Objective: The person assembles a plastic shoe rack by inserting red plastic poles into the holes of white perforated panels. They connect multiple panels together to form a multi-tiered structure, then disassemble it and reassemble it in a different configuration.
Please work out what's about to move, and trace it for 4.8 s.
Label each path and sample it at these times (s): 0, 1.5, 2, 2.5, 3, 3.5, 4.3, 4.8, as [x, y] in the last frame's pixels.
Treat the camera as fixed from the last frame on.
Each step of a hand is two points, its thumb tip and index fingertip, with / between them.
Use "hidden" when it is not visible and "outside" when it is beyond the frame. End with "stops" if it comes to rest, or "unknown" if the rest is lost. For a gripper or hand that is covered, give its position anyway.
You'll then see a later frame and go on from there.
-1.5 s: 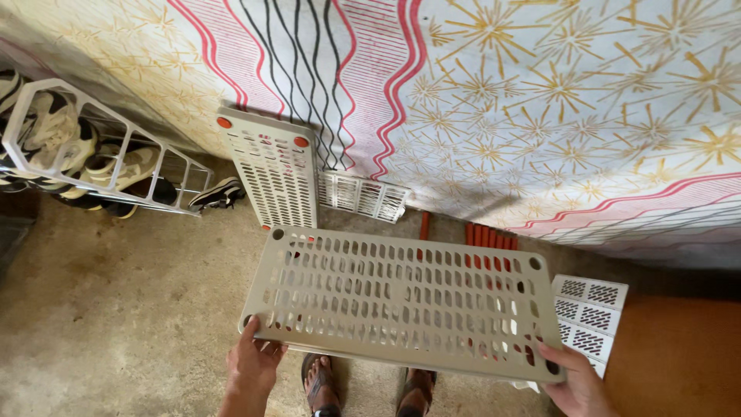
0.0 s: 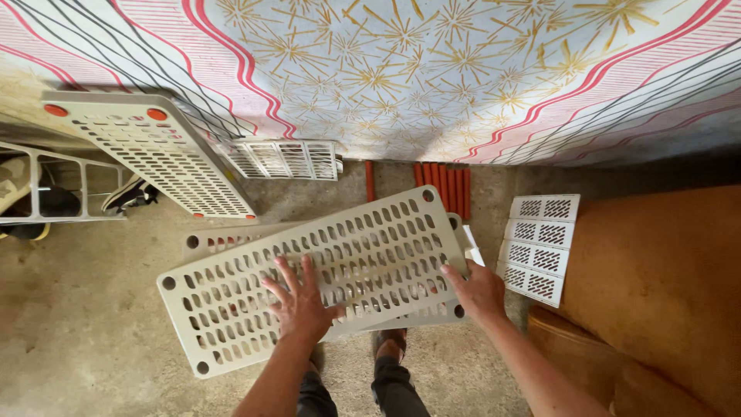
beige perforated shelf panel: [315, 278] [317, 285] [319, 282] [323, 282] [272, 296] [335, 174] [281, 179] [264, 187]
left hand: [346, 311]/[305, 255] [350, 310]/[306, 255] [348, 310]/[309, 255] [339, 317]/[299, 272] [321, 416]/outside [359, 382]/[323, 393] [365, 307]/[310, 288] [358, 277]/[312, 259]
right hand: [445, 269]/[450, 273] [450, 267]/[469, 283] [448, 270]/[463, 278] [461, 268]/[470, 270] [444, 254]/[434, 243] [642, 99]/[609, 80] [332, 148]/[342, 134] [301, 158]/[286, 130]

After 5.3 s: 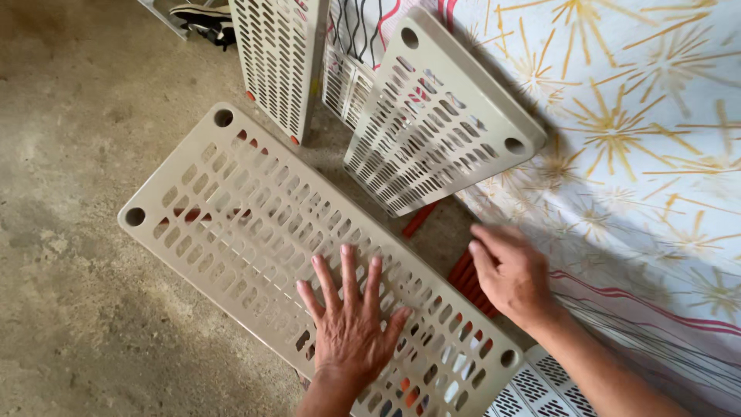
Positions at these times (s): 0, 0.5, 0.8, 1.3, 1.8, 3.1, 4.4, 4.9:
red plastic pole: [418, 220] [418, 220] [418, 220] [430, 232] [444, 221] outside outside outside
left hand: [405, 307]/[372, 253] [422, 323]/[387, 267] [408, 313]/[396, 273] [398, 305]/[391, 271] [403, 311]/[396, 279] outside/[456, 368] outside outside
right hand: [475, 248]/[477, 225] [449, 275]/[446, 247] [447, 259]/[438, 235] [427, 261]/[432, 247] [438, 249]/[444, 247] outside outside outside

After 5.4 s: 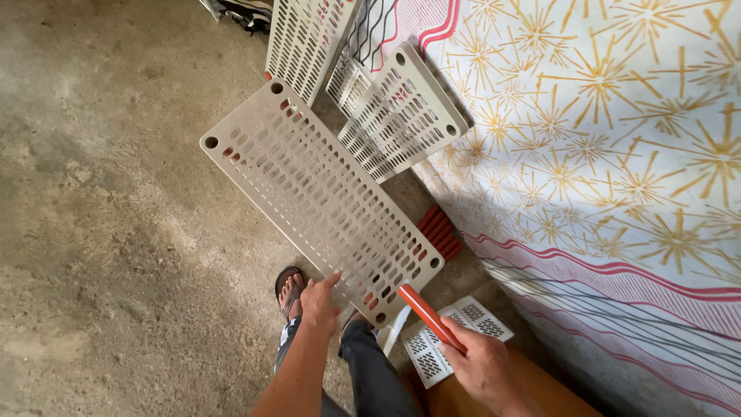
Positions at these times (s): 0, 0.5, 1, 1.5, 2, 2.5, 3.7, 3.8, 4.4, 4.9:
three-tier rack with red poles: [322, 199] [325, 184] [312, 197] [284, 208] [315, 237] [323, 253] [277, 251] [249, 258] [198, 382] [231, 373]
red plastic pole: [433, 320] [430, 302] [421, 304] [420, 320] [430, 275] [434, 283] [415, 243] [385, 257] outside [355, 414]
left hand: [337, 274]/[314, 279] [326, 236]/[321, 241] [287, 216]/[280, 217] [254, 228]/[257, 223] [264, 280]/[274, 268] [244, 363]/[282, 342] [271, 305]/[262, 274] [265, 316]/[248, 280] [232, 403]/[242, 371] [278, 409]/[285, 384]
right hand: [442, 347]/[445, 314] [436, 328]/[441, 301] [429, 331]/[432, 299] [425, 355]/[434, 348] [430, 306]/[414, 292] [429, 309]/[414, 294] [406, 276]/[403, 259] [387, 300]/[389, 288] outside/[314, 397] outside/[365, 385]

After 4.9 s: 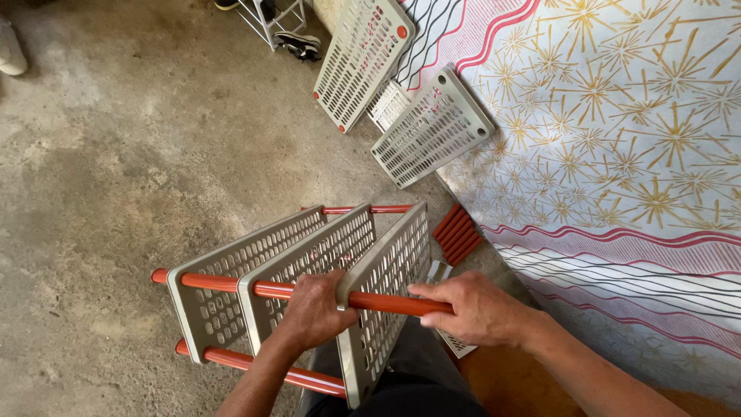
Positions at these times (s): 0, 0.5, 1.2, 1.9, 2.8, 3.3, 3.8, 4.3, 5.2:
three-tier rack with red poles: [310, 290] [314, 284] [337, 271] [351, 270] [275, 276] [268, 280] [267, 274] [259, 279] [260, 282]
red plastic pole: [405, 305] [428, 313] [441, 318] [436, 320] [360, 297] [361, 293] [367, 290] [375, 289] [391, 296]
left hand: [345, 313]/[348, 300] [375, 318]/[367, 299] [385, 318]/[382, 302] [382, 310]/[376, 286] [312, 303]/[311, 287] [304, 298]/[312, 280] [313, 285]/[306, 288] [313, 289]/[308, 288] [327, 292]/[321, 291]
right hand: [428, 325]/[411, 288] [446, 334]/[432, 306] [457, 338]/[442, 309] [444, 335]/[432, 309] [368, 316]/[354, 282] [377, 311]/[369, 278] [380, 302]/[372, 275] [387, 296]/[371, 260] [377, 308]/[388, 297]

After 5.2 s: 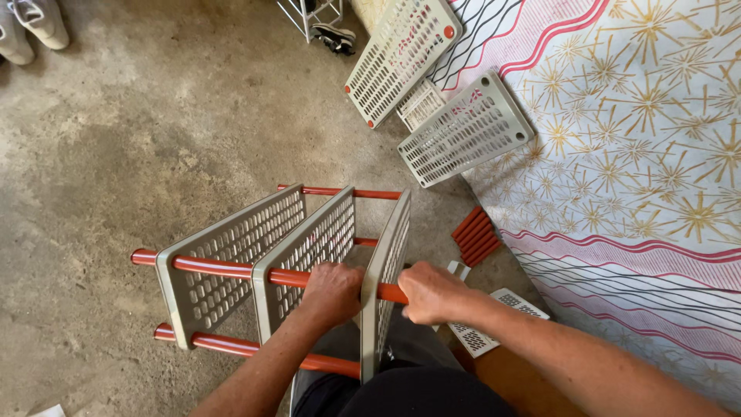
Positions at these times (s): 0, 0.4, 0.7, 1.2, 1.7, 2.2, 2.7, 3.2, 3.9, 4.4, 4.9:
three-tier rack with red poles: [295, 272] [296, 276] [293, 274] [290, 277] [298, 259] [299, 267] [297, 265] [286, 276] [292, 261] [292, 262] [277, 261]
red plastic pole: [423, 298] [435, 297] [435, 296] [433, 298] [443, 327] [428, 306] [432, 305] [432, 309] [439, 320] [430, 304] [427, 298]
left hand: [359, 288]/[353, 286] [353, 288]/[352, 286] [354, 288]/[355, 285] [360, 287]/[357, 287] [366, 305]/[362, 303] [356, 297]/[354, 288] [350, 295]/[346, 295] [351, 298]/[349, 298] [354, 304]/[351, 306] [349, 299]/[347, 300] [348, 303]/[348, 300]
right hand: [408, 308]/[420, 298] [413, 296]/[403, 267] [408, 294]/[408, 288] [404, 312]/[412, 294] [411, 330]/[416, 323] [404, 309]/[403, 296] [403, 315]/[407, 290] [409, 313]/[416, 307] [414, 335]/[419, 332] [402, 301]/[402, 292] [411, 306]/[412, 308]

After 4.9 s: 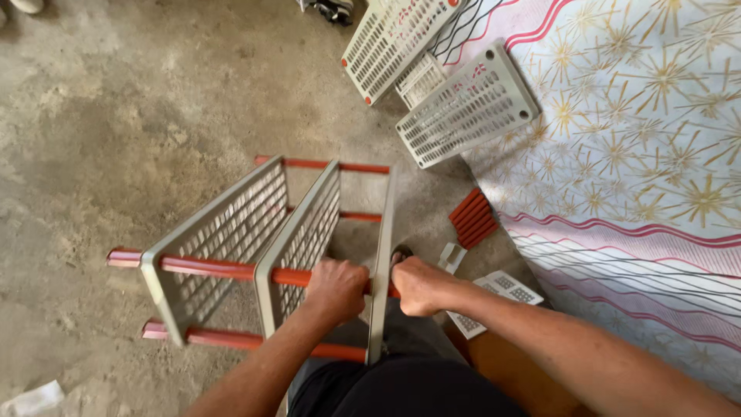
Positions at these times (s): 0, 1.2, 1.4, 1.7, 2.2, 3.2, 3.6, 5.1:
three-tier rack with red poles: [281, 253] [285, 259] [291, 257] [295, 256] [282, 258] [294, 251] [297, 253] [319, 253]
red plastic pole: [434, 294] [434, 291] [432, 295] [434, 298] [434, 299] [434, 300] [433, 300] [453, 258]
left hand: [353, 297]/[353, 294] [347, 293]/[348, 295] [348, 293]/[348, 294] [349, 293]/[347, 293] [355, 302]/[352, 299] [356, 303]/[350, 302] [352, 300]/[347, 297] [403, 297]/[385, 284]
right hand: [418, 302]/[419, 304] [402, 303]/[401, 298] [411, 314]/[424, 300] [411, 299]/[411, 289] [413, 307]/[419, 304] [408, 306]/[399, 271] [408, 302]/[409, 297] [447, 256]/[449, 256]

